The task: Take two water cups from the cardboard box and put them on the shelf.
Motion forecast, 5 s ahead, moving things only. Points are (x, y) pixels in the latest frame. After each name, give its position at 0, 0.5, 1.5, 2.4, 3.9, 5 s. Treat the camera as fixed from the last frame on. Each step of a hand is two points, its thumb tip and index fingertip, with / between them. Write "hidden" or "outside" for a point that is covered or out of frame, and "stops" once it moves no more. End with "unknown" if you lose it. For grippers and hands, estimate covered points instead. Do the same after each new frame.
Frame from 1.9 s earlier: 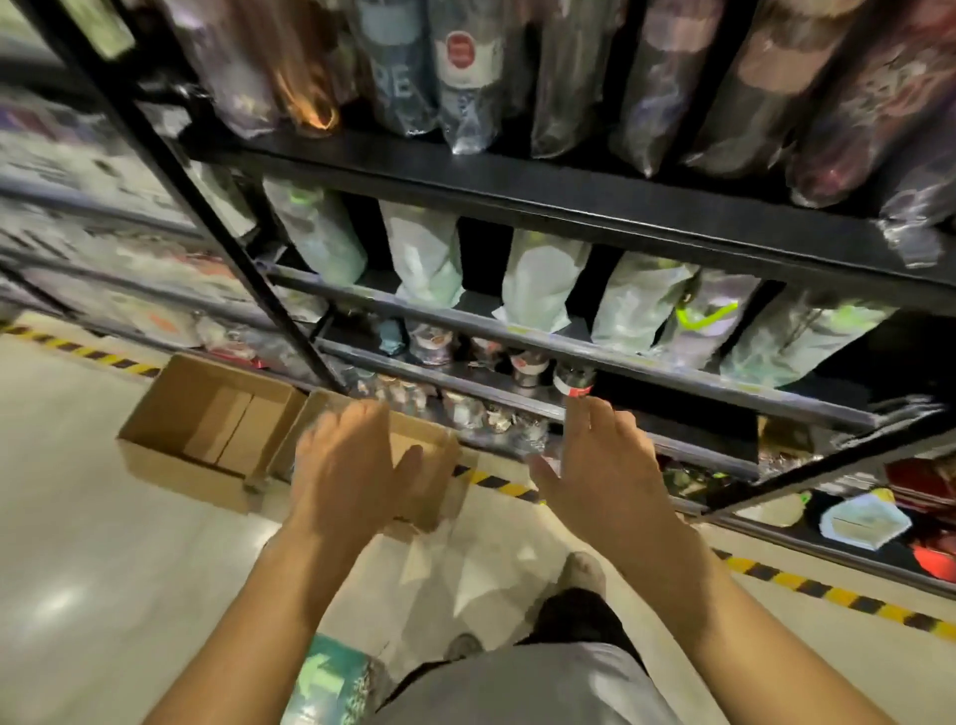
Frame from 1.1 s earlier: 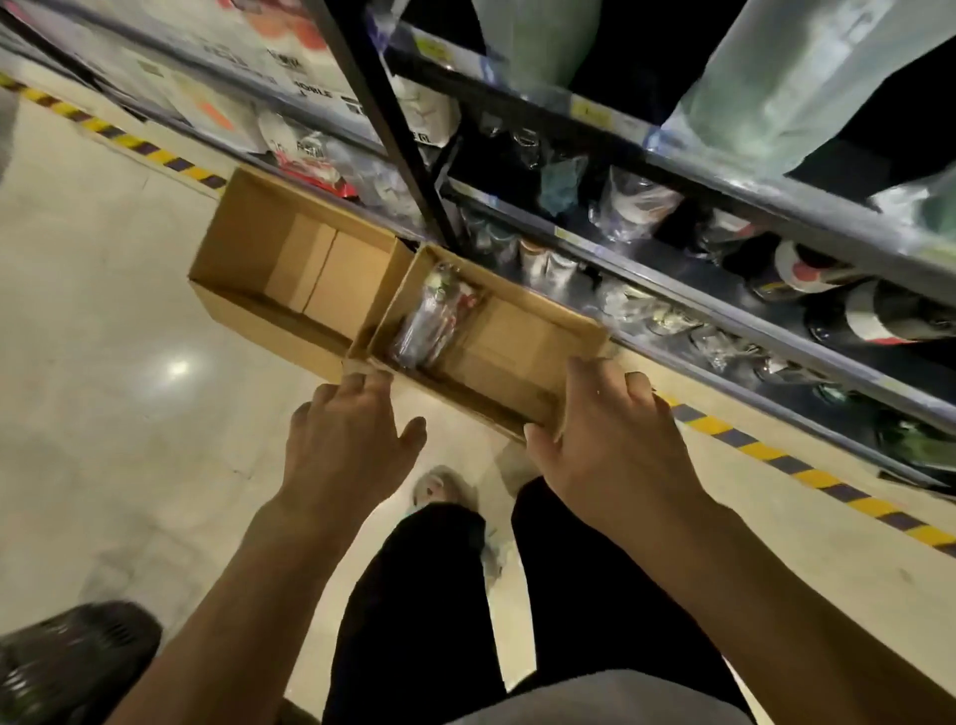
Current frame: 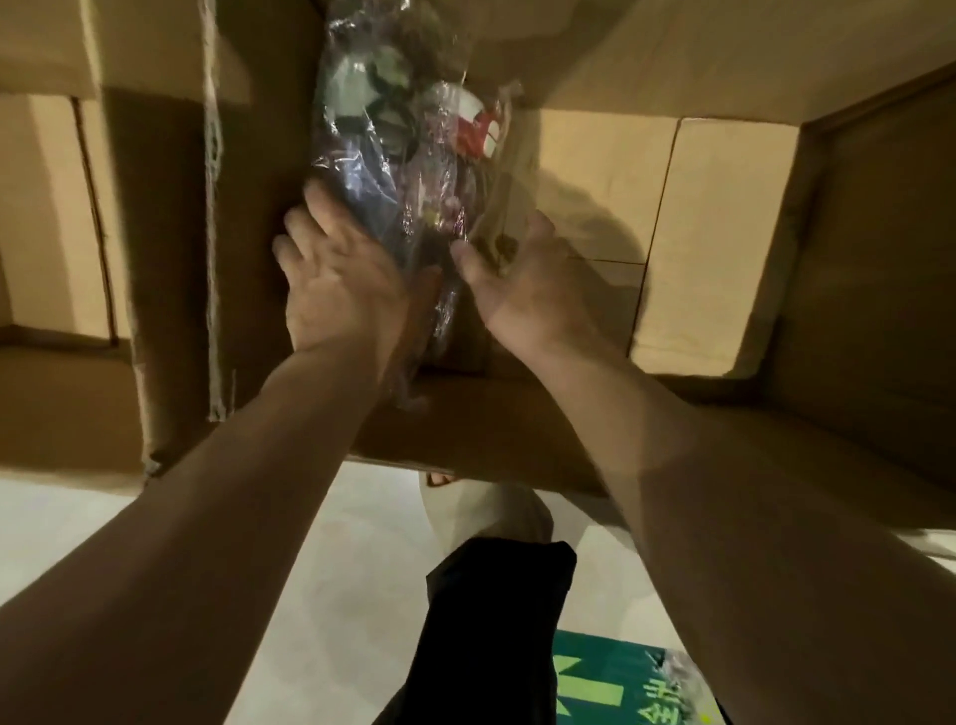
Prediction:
wrapped clear bottle with pale green lid: (366, 172) (393, 173) (417, 198) hidden hidden hidden
wrapped clear bottle with red band and white cap: (456, 202) (466, 206) (539, 250) hidden hidden hidden
left hand: (445, 259)/(307, 179) (431, 277)/(317, 182) (455, 279)/(357, 185) unknown
right hand: (451, 239)/(507, 209) (447, 199)/(496, 189) (491, 265)/(571, 218) unknown

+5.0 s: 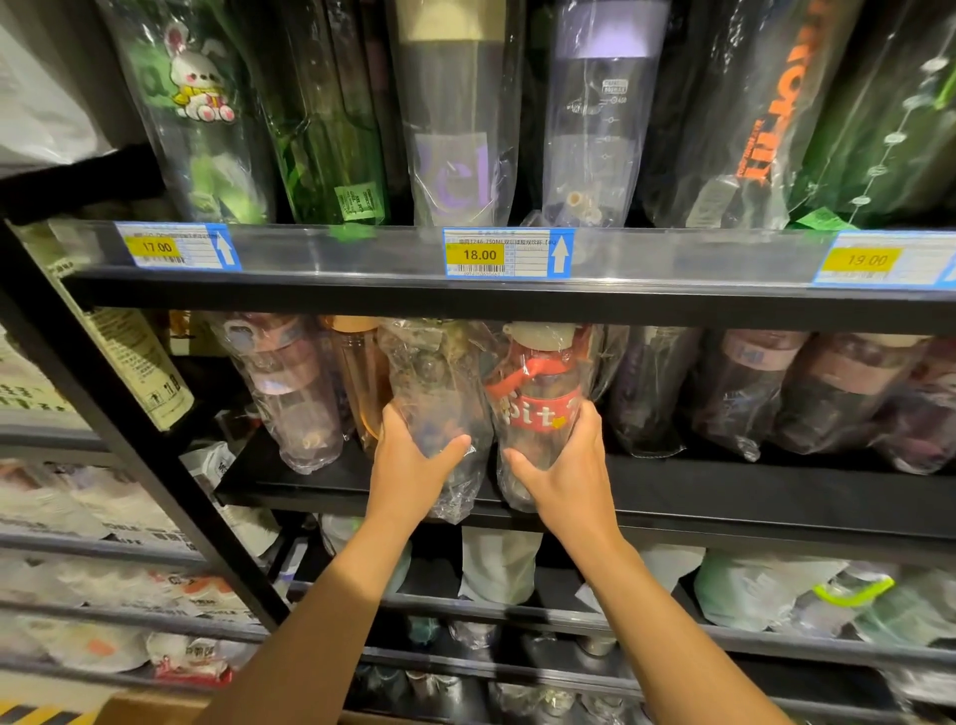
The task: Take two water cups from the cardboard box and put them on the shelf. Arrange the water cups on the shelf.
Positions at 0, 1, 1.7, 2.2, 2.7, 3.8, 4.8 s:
wrapped clear bottle with red band and white cap: (538, 416) (541, 413) (531, 410) (530, 412) (530, 407) (510, 423) (510, 423)
wrapped clear bottle with beige lid: (651, 389) (651, 389) (661, 385) (659, 398) (656, 418) stops
wrapped pink bottle with blue button: (747, 389) (747, 389) (747, 389) (747, 389) (747, 389) (748, 391) (756, 412)
wrapped bottle with peach-pink lid and band: (836, 389) (836, 389) (836, 389) (836, 389) (836, 389) (852, 396) (824, 407)
left hand: (469, 434)/(413, 402) (525, 491)/(469, 438) (575, 460)/(496, 434) (572, 458)/(521, 451) (575, 465)/(510, 443) (783, 393)/(685, 355) (777, 426)/(741, 422)
right hand: (505, 449)/(565, 397) (592, 474)/(649, 429) (627, 388)/(698, 360) (630, 410)/(668, 386) (622, 451)/(658, 421) (846, 415)/(891, 459) (821, 418)/(840, 423)

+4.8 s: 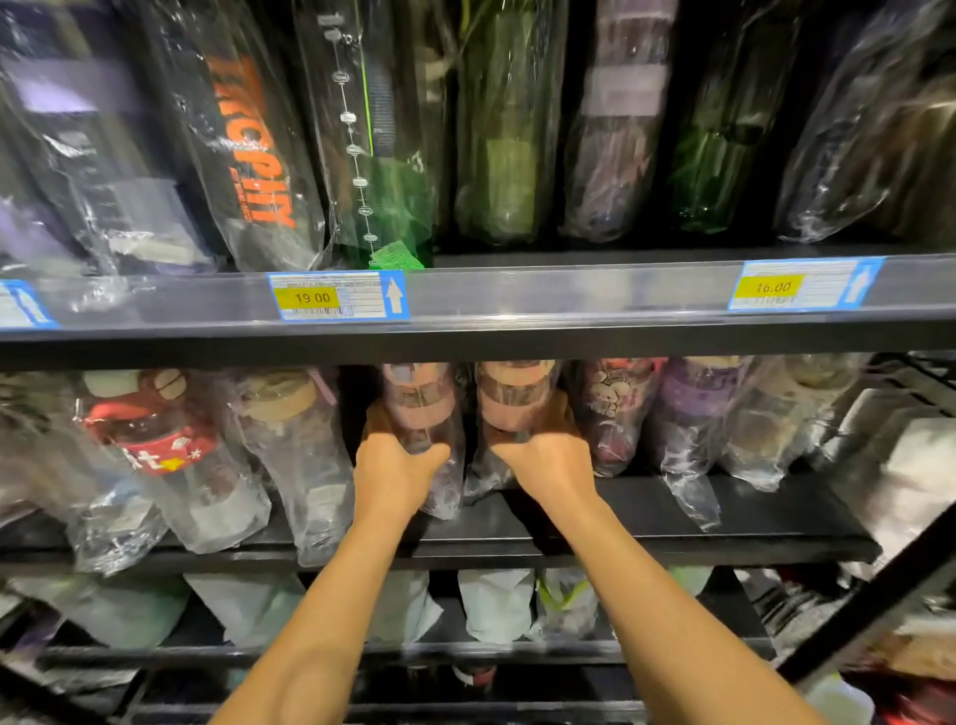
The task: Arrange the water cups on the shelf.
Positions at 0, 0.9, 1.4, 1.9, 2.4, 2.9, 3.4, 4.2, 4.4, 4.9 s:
wrapped pink bottle with blue button: (424, 433) (398, 448) stops
wrapped bottle with peach-pink lid and band: (511, 422) (503, 446) stops
wrapped pink cartoon bottle: (615, 407) (615, 407) (615, 407) (615, 401) (607, 408) (605, 429) (604, 434) (655, 432) stops
wrapped purple bottle: (692, 416) (692, 416) (692, 416) (707, 413) (707, 412) (727, 426) (763, 438) (843, 438) stops
left hand: (443, 445)/(407, 444) (427, 473)/(355, 429) (530, 496)/(476, 440) (639, 436)/(593, 454) (637, 399)/(586, 383) (625, 443)/(594, 463) (631, 447)/(584, 444) (784, 424)/(735, 390) (784, 397)/(749, 398) (745, 405)/(746, 414)
right hand: (491, 434)/(531, 435) (469, 473)/(533, 442) (572, 497)/(595, 435) (701, 437)/(737, 452) (674, 424)/(707, 466) (675, 439)/(724, 465) (681, 459)/(733, 458) (770, 422)/(816, 429) (749, 391)/(827, 353) (770, 432)/(793, 429)

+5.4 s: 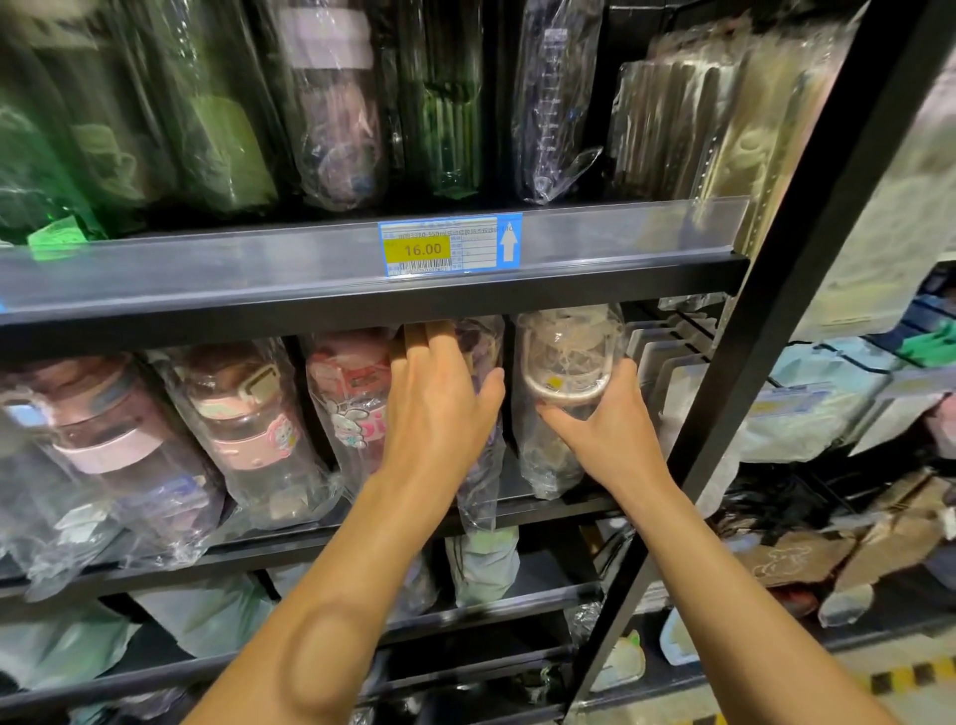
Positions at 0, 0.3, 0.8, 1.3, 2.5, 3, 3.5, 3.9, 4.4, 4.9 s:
dark green bottle with lime loop handle: (445, 97) (445, 97) (445, 97) (445, 97) (453, 39) (470, 28) (469, 6) stops
wrapped dark gray bottle with measuring scale: (556, 99) (556, 99) (556, 99) (556, 99) (571, 62) (612, 46) (626, 26) (627, 35) stops
wrapped olive green bottle: (214, 105) (214, 105) (214, 105) (214, 105) (214, 105) (214, 105) (214, 105) (214, 105) (210, 58) (230, 74)
wrapped pale pink banded bottle: (333, 87) (333, 87) (333, 87) (333, 87) (333, 87) (333, 87) (333, 87) (333, 87) (336, 61) (354, 75)
left hand: (497, 370)/(458, 376) (485, 385)/(446, 366) (465, 342)/(430, 275) outside (495, 75)/(385, 35) (527, 68)/(397, 14) (508, 61)/outside (311, 102)/(241, 38) (233, 92)/(188, 133) (256, 95)/(124, 39)
right hand: (534, 404)/(586, 367) (535, 410)/(604, 362) (568, 373)/(615, 298) (546, 35)/outside (542, 72)/outside (587, 72)/outside (584, 66)/outside (370, 52)/outside (255, 85)/(328, 109) (282, 76)/(386, 16)

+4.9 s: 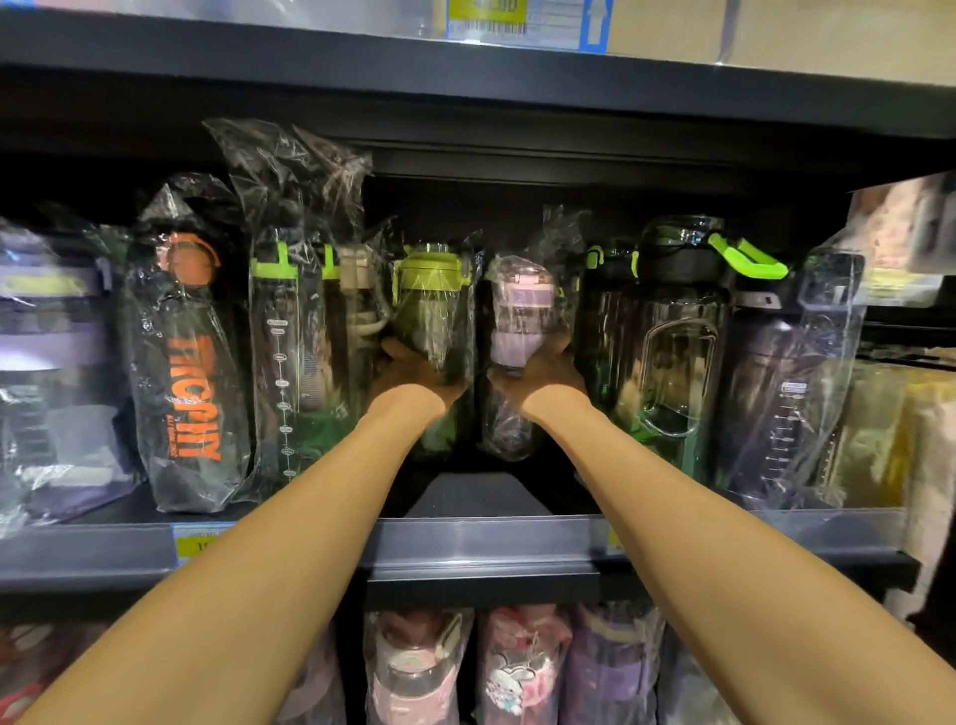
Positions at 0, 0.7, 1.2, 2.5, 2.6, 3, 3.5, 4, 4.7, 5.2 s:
wrapped olive green bottle: (432, 351) (431, 366) (431, 370) stops
wrapped pale pink banded bottle: (518, 354) (520, 371) (543, 381) stops
wrapped gray bottle with orange lettering: (187, 371) (187, 371) (187, 371) (187, 371) (180, 362) (199, 359) (153, 365) (136, 376) stops
wrapped clear bottle with lavender lid and band: (52, 374) (52, 374) (52, 374) (52, 374) (52, 374) (52, 374) (52, 374) (52, 374) (49, 359) (36, 362)
left hand: (466, 378)/(382, 338) (461, 398)/(400, 395) (467, 420)/(388, 371) (186, 423)/(106, 372) (199, 413)/(122, 365) (221, 413)/(162, 381) (188, 432)/(130, 396) (88, 457)/(51, 391) outside outside
right hand: (490, 368)/(562, 331) (495, 391)/(549, 380) (510, 406)/(588, 338) (213, 415)/(345, 345) (227, 409)/(359, 350) (252, 425)/(322, 402) (241, 437)/(318, 395) (206, 451)/(307, 410) outside/(107, 382) outside/(68, 400)

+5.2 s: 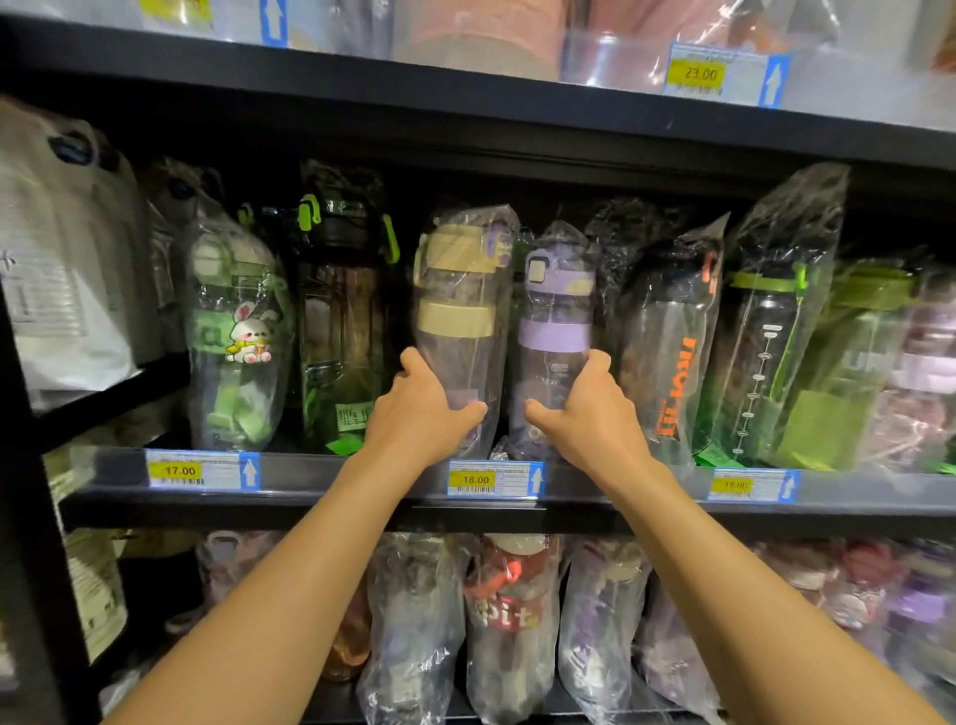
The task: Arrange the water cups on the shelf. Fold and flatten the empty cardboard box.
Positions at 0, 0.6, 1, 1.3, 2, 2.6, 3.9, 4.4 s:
wrapped light green rabbit bottle: (239, 336) (239, 336) (239, 336) (244, 330) (219, 331) (202, 334) hidden hidden
dark green bottle with black lid and lime latch: (344, 317) (344, 317) (344, 317) (344, 321) (326, 317) (317, 324) hidden hidden
left hand: (481, 402)/(422, 365) (429, 397)/(380, 348) (252, 383)/(201, 353) (271, 391)/(176, 344) (246, 402)/(173, 364) (224, 428)/(152, 385) outside outside
right hand: (527, 401)/(576, 374) (516, 400)/(575, 358) (297, 392)/(365, 324) (288, 377)/(393, 325) (283, 397)/(376, 330) (298, 436)/(367, 392) outside outside

